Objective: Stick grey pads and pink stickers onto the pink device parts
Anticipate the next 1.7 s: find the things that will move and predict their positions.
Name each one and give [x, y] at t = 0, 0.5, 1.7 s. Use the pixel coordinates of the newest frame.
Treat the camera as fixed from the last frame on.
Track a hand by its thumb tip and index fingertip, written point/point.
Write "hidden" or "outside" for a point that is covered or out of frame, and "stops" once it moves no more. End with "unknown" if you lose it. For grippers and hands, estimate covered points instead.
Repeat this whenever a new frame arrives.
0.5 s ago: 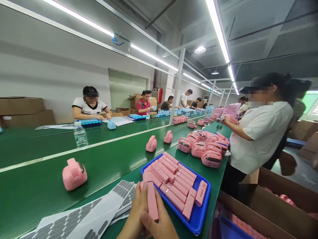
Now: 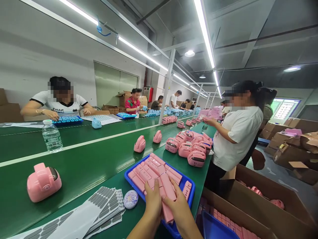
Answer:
pink rectangular device part: [168, 187] [172, 173] [169, 175]
pink rectangular device part: [165, 206] [165, 200] [171, 210]
left hand: [155, 179]/[148, 181] [163, 188]/[156, 177] [172, 216]/[169, 196]
right hand: [164, 195]/[168, 177] [171, 173]/[170, 165] [170, 178]/[169, 171]

